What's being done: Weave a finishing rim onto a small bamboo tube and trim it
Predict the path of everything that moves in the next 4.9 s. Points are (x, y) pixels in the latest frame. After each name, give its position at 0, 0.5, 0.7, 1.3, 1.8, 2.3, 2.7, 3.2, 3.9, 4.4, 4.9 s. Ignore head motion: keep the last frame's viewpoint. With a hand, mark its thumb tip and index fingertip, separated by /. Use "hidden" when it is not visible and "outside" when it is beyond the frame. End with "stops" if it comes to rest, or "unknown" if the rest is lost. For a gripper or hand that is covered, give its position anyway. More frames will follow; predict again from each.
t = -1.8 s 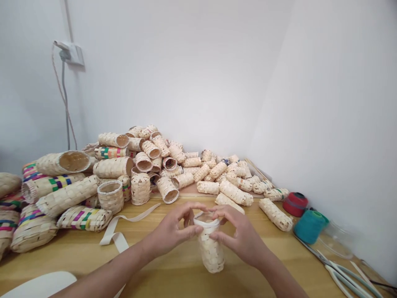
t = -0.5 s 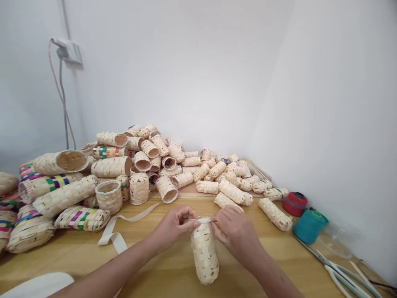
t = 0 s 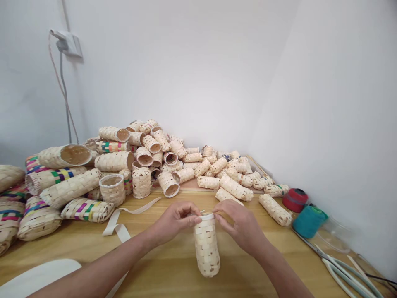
small woven bamboo tube with white rim: (207, 246) (204, 244) (204, 245) (207, 234) (209, 236) (208, 234) (209, 239) (209, 235) (206, 230) (207, 230) (206, 240)
left hand: (204, 219)/(199, 222) (204, 217)/(202, 223) (205, 219)/(202, 224) (201, 215)/(207, 219) (208, 221)/(207, 229) (207, 219)/(210, 220) (207, 222)/(210, 231) (194, 211)/(205, 213) (199, 211)/(196, 220) (203, 217)/(197, 225) (206, 220)/(198, 229)
right hand: (217, 214)/(214, 215) (217, 214)/(213, 221) (218, 213)/(214, 221) (220, 215)/(215, 221) (218, 218)/(216, 218) (214, 220)/(214, 224) (211, 222)/(211, 231) (216, 216)/(210, 214) (218, 215)/(213, 215) (218, 216)/(214, 214) (227, 204)/(228, 210)

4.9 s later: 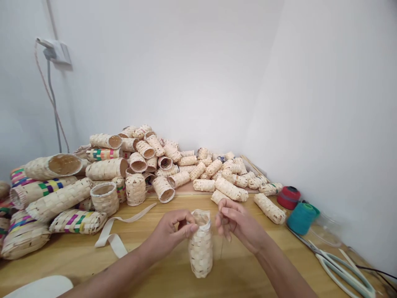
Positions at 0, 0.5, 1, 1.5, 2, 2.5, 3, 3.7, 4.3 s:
small woven bamboo tube with white rim: (200, 245) (199, 263) (200, 250) (197, 250) (198, 254) (202, 244) (199, 234) (198, 235) (195, 231)
thin sewing needle with thread: (222, 246) (232, 222) hidden hidden hidden hidden hidden hidden hidden
left hand: (199, 224)/(192, 234) (204, 235)/(195, 244) (191, 212)/(185, 225) (198, 216)/(189, 229) (197, 220)/(189, 231) (199, 224)/(199, 231) (199, 222)/(200, 231) (197, 217)/(202, 221) (191, 213)/(193, 220)
right hand: (220, 207)/(222, 213) (235, 197)/(229, 191) (216, 217)/(212, 219) (209, 222)/(208, 227) (210, 218)/(208, 221) (210, 220)/(208, 225) (210, 218)/(209, 224) (206, 224)/(206, 229) (206, 223)/(197, 210)

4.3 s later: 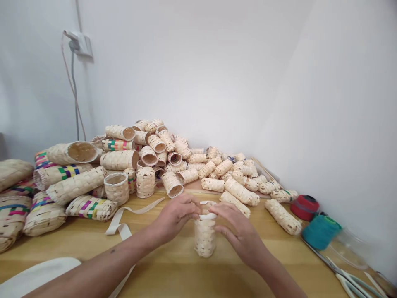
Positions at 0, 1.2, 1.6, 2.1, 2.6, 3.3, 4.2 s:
small woven bamboo tube with white rim: (205, 233) (210, 238) (210, 238) (209, 239) (210, 239) (211, 239) (209, 236)
left hand: (202, 213)/(202, 220) (210, 224)/(214, 226) (209, 225)/(212, 226) (208, 227)/(214, 215) (212, 220)/(211, 227) (211, 227)/(215, 227) (213, 229)/(219, 215)
right hand: (216, 225)/(208, 211) (220, 222)/(214, 223) (220, 222)/(218, 226) (219, 221)/(218, 228) (221, 223)/(214, 225) (219, 219)/(217, 222) (215, 229)/(213, 208)

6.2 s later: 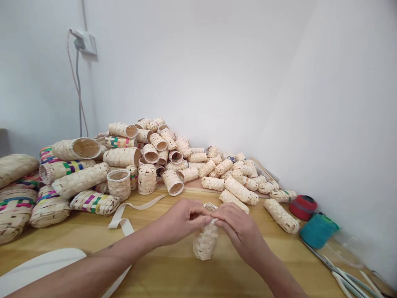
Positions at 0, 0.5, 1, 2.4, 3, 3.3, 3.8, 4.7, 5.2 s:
small woven bamboo tube with white rim: (206, 235) (207, 233) (207, 233) (207, 234) (207, 231) (207, 232) (209, 235) (209, 229) (206, 219)
left hand: (212, 219)/(210, 230) (212, 222)/(211, 225) (209, 226)/(212, 225) (209, 219)/(205, 229) (209, 217)/(206, 221) (208, 215)/(207, 226) (211, 217)/(212, 222) (209, 218)/(212, 224) unknown
right hand: (217, 221)/(209, 217) (216, 220)/(215, 222) (217, 222)/(217, 224) (216, 220)/(212, 225) (220, 217)/(217, 228) (218, 219)/(217, 232) (216, 216)/(215, 223) (224, 213)/(220, 219) (235, 207)/(230, 216)

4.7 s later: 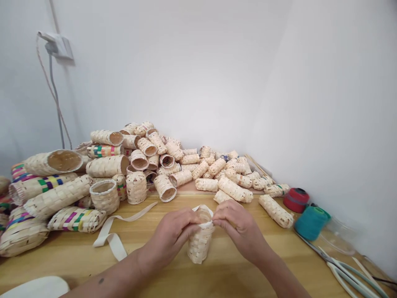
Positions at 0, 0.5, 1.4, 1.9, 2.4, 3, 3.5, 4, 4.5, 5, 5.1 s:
small woven bamboo tube with white rim: (200, 236) (198, 225) (193, 208) (195, 207) (202, 219) (202, 229) (200, 230) (197, 230) (193, 221) stops
thin sewing needle with thread: hidden (239, 218) hidden hidden (206, 241) hidden hidden hidden hidden hidden hidden
right hand: (215, 217)/(212, 223) (226, 209)/(222, 219) (208, 226)/(214, 232) (223, 217)/(218, 206) (212, 227)/(210, 231) (214, 222)/(214, 230) (213, 224)/(207, 229) (211, 220)/(204, 226) (215, 213)/(206, 201) (207, 216)/(202, 205) (206, 216)/(202, 207)

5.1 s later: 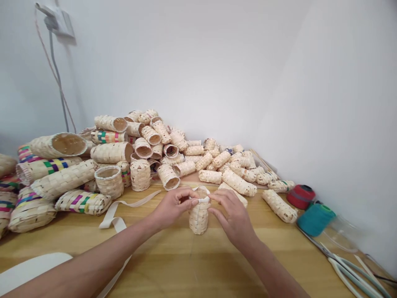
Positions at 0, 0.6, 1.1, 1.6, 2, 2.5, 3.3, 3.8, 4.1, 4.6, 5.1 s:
thin sewing needle with thread: hidden hidden (195, 268) (229, 224) (258, 186) (244, 205) (221, 237) (212, 226) (207, 221) (201, 213) (204, 208)
left hand: (201, 200)/(200, 205) (198, 200)/(198, 204) (197, 197)/(199, 200) (200, 198)/(200, 203) (201, 201)/(199, 205) (200, 204)/(201, 208) (204, 210)/(204, 214) (195, 198)/(194, 202) (197, 200)/(195, 205) stops
right hand: (211, 206)/(207, 197) (216, 203)/(214, 197) (197, 225)/(195, 233) (259, 185)/(256, 186) (254, 179)/(250, 179) (207, 217)/(207, 219) (216, 208)/(219, 220) (240, 268)/(234, 270) (259, 246)/(254, 249) (202, 205)/(202, 211) (204, 209)/(200, 212)

